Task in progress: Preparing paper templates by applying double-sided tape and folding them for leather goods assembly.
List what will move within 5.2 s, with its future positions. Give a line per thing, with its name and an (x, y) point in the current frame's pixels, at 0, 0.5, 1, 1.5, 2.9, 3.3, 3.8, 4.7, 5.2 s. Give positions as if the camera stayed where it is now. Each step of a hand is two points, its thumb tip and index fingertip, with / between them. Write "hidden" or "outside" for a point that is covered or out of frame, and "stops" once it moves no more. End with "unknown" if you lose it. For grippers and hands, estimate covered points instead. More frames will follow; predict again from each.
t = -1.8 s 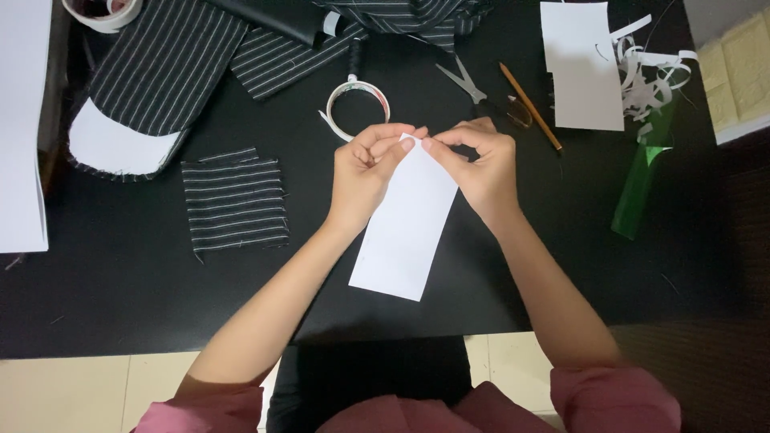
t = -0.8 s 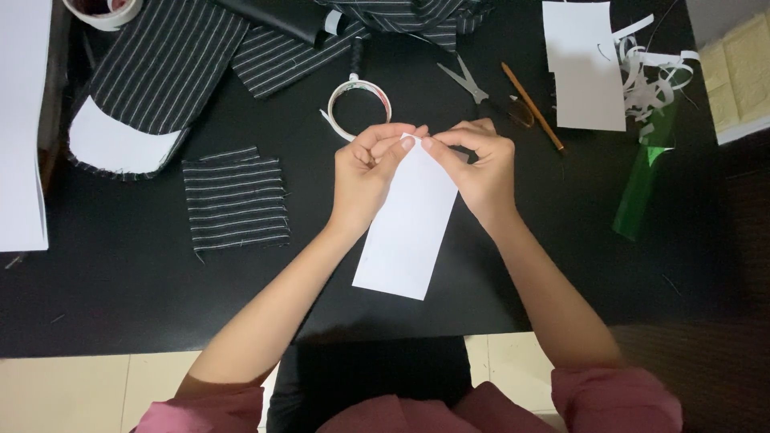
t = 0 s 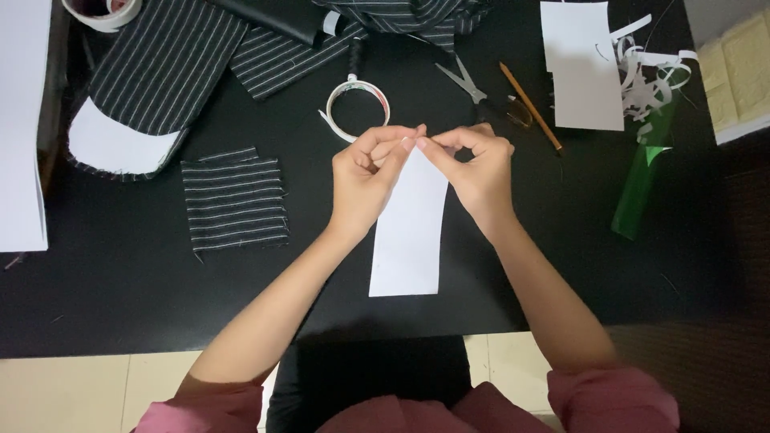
white rectangular paper template: (409, 219) (398, 206) (402, 212) (393, 218) (433, 220) stops
roll of white double-sided tape: (357, 111) (357, 111) (357, 111) (357, 111) (376, 136) (381, 141) (369, 163) (357, 129) (372, 128)
orange and black handled scissors: (482, 101) (482, 101) (482, 101) (482, 101) (492, 90) (503, 66) (482, 91) (506, 90) (480, 116)
left hand: (413, 139)/(418, 131) (392, 124)/(397, 112) (408, 130)/(408, 116) (396, 127)/(405, 126) (368, 117)/(363, 121) (366, 115)/(360, 110) (352, 110)/(353, 103) (349, 52)/(345, 58) (362, 72)/(362, 64)
right hand: (419, 141)/(426, 142) (427, 142)/(435, 142) (433, 132)/(430, 141) (421, 152)/(419, 146) (502, 111)/(503, 109) (513, 97)/(500, 95) (496, 105)/(483, 105) (489, 106)/(488, 107) (459, 140)/(499, 103)

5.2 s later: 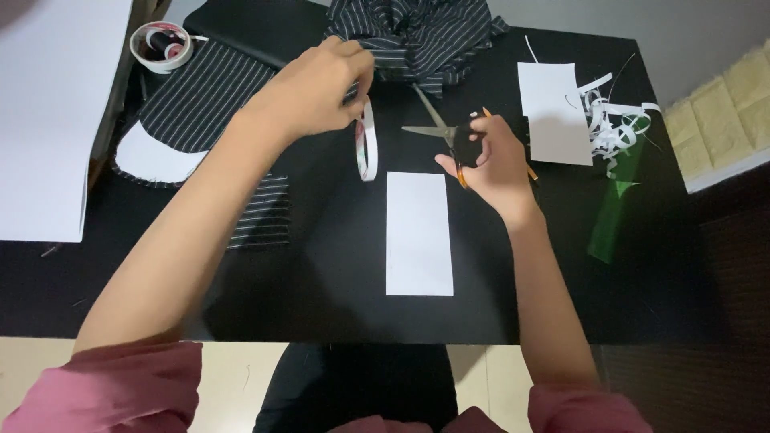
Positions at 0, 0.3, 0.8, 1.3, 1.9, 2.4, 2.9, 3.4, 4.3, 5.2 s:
roll of white double-sided tape: (366, 144) (381, 138) (380, 145) (367, 150) (383, 144) (400, 131) (427, 113) (436, 118) stops
orange and black handled scissors: (454, 136) (440, 147) (431, 153) (408, 157) (419, 152) (434, 142) (504, 115) (537, 108) (458, 135) (402, 167)
strip of white double-sided tape: hidden hidden hidden hidden hidden (381, 13) (465, 5) (447, 60) (423, 134) (367, 108)
left hand: (360, 101)/(359, 94) (378, 104)/(378, 99) (387, 98)/(396, 81) (388, 76)/(394, 80) (398, 67)/(403, 80) (400, 101)/(373, 35) (431, 101)/(439, 37) (427, 124)/(436, 92) (401, 157)/(399, 141) (371, 123)/(375, 122)
right hand: (441, 161)/(473, 131) (437, 165)/(464, 148) (431, 175)/(462, 166) (414, 178)/(449, 177) (416, 173)/(462, 175) (421, 161)/(472, 169) (483, 121)/(503, 156) (499, 112)/(494, 126) (424, 151)/(428, 159) (391, 189)/(404, 200)

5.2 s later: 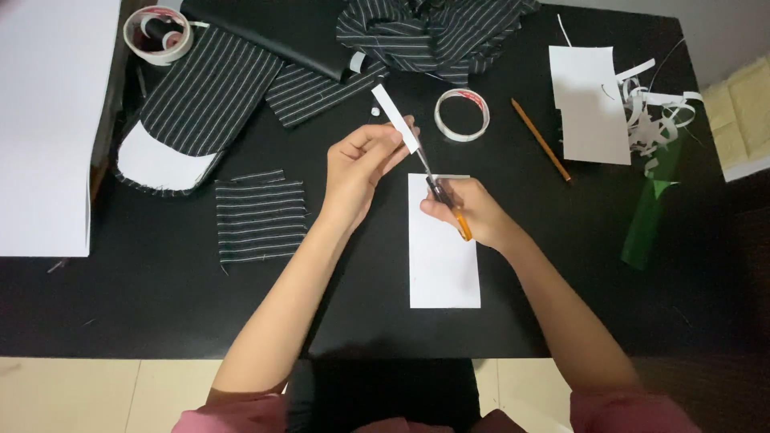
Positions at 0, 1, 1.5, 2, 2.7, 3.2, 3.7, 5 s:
orange and black handled scissors: (432, 180) (429, 183) (429, 183) (427, 182) (430, 185) (424, 191) (474, 158) (498, 154)
strip of white double-sided tape: (396, 118) (395, 120) (395, 120) (396, 119) (397, 120) (386, 132) (381, 162) (425, 139)
left hand: (400, 135)/(405, 133) (400, 137)/(404, 132) (401, 137)/(403, 132) (401, 137)/(403, 132) (374, 124)/(395, 118) (376, 122)/(375, 115) (352, 123)/(388, 121) (428, 160)/(431, 154)
right hand: (418, 201)/(431, 213) (414, 204)/(436, 219) (412, 206)/(440, 222) (411, 205)/(441, 227) (414, 212)/(439, 221) (409, 213)/(437, 228) (440, 174)/(442, 179) (453, 170)/(451, 170)

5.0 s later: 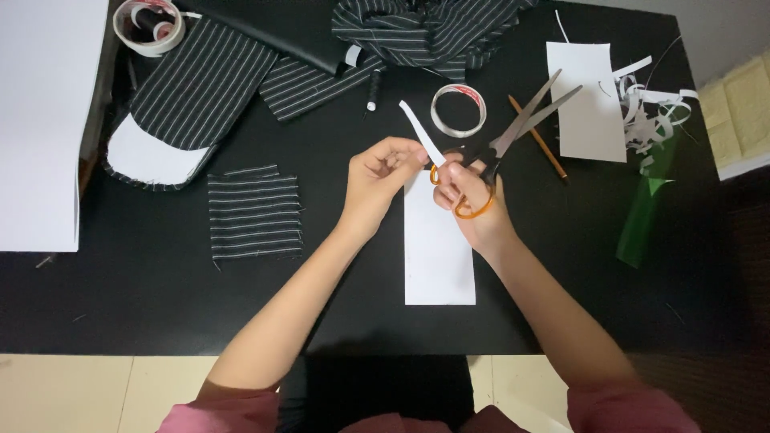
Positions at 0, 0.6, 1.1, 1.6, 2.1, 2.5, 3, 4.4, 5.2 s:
white rectangular paper template: (438, 237) (438, 237) (438, 237) (438, 237) (438, 237) (438, 237) (438, 237) (436, 233) (437, 221)
orange and black handled scissors: (496, 150) (480, 150) (434, 180) (432, 179) (431, 181) (431, 182) (437, 176) (490, 124) (488, 125)
strip of white double-sided tape: (422, 133) (403, 128) (381, 114) (381, 113) (379, 113) (379, 113) (379, 116) hidden hidden
narrow curled strip of white double-sided tape: hidden hidden hidden hidden hidden hidden (393, 93) (474, 72) (475, 71)
left hand: (425, 155)/(427, 149) (408, 147)/(410, 142) (388, 132)/(391, 131) (388, 131)/(393, 129) (386, 132)/(391, 130) (386, 132)/(391, 130) (389, 130)/(394, 128) (434, 208)/(419, 171) (415, 191)/(404, 157)
right hand: (450, 166)/(448, 166) (446, 159)/(432, 158) (426, 208)/(448, 220) (425, 210)/(451, 223) (420, 208)/(453, 225) (420, 211)/(452, 227) (420, 199)/(449, 208) (487, 131)/(490, 117) (447, 168)/(478, 112)

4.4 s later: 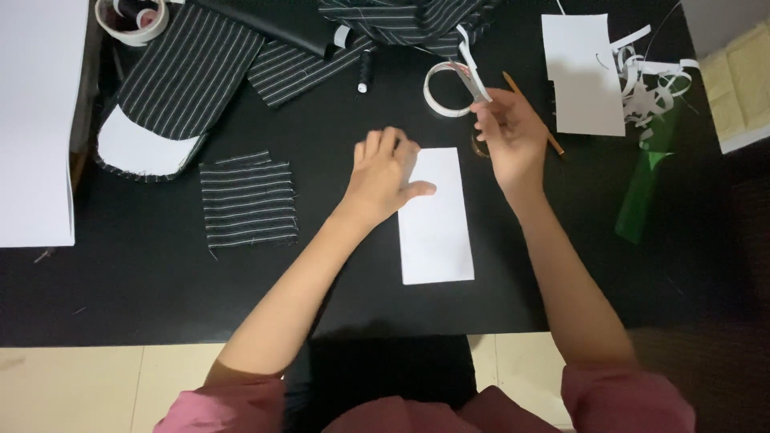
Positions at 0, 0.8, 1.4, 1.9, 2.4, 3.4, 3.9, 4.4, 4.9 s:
white rectangular paper template: (433, 215) (433, 202) (486, 104) (446, 138) stops
strip of white double-sided tape: hidden hidden hidden (432, 139) (402, 171) (400, 171) (405, 170) stops
left hand: (430, 190)/(414, 154) (410, 173)/(398, 139) (444, 161)/(449, 159) (404, 144)/(411, 155) (394, 143)/(407, 147) (392, 150)/(402, 149) (403, 166)/(405, 152) stops
right hand: (480, 108)/(484, 94) (441, 148)/(471, 89) (528, 96)/(569, 96) (448, 148)/(444, 151) (422, 169)/(420, 172) (422, 171)/(420, 175) (423, 171)/(420, 176) (423, 172)/(424, 177) (422, 172)/(427, 178)

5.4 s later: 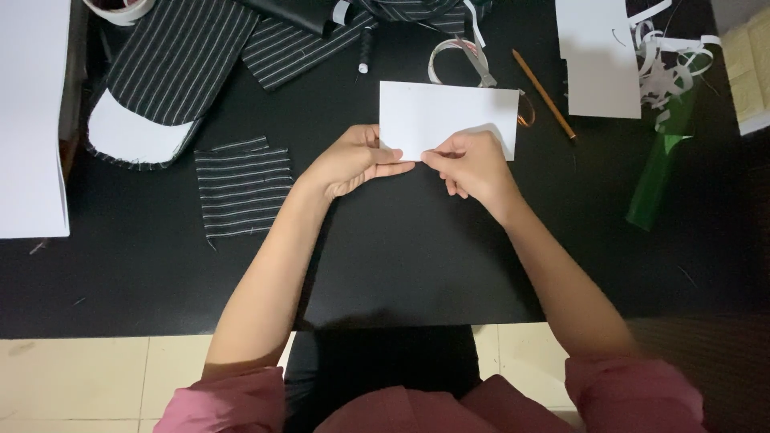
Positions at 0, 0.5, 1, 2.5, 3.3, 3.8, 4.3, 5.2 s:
white rectangular paper template: (449, 121) (443, 122) (440, 119) (424, 105) (422, 96) (387, 134) (387, 134) (466, 59)
narrow curled strip of white double-sided tape: (475, 23) (475, 23) (475, 23) outside (504, 30) (438, 100) (458, 32) (550, 24)
left hand: (405, 156)/(411, 138) (402, 155)/(408, 137) (398, 152)/(402, 132) (356, 92)/(361, 80) (363, 95)/(355, 86) (418, 120)/(414, 70) (268, 85)/(195, 51) (303, 70)/(256, 25)
right hand: (427, 158)/(434, 161) (438, 160)/(453, 169) (436, 154)/(457, 172) (523, 1)/(520, 2) (500, 87)/(515, 61) (476, 122)/(459, 119) (423, 151)/(460, 71) (483, 102)/(529, 48)

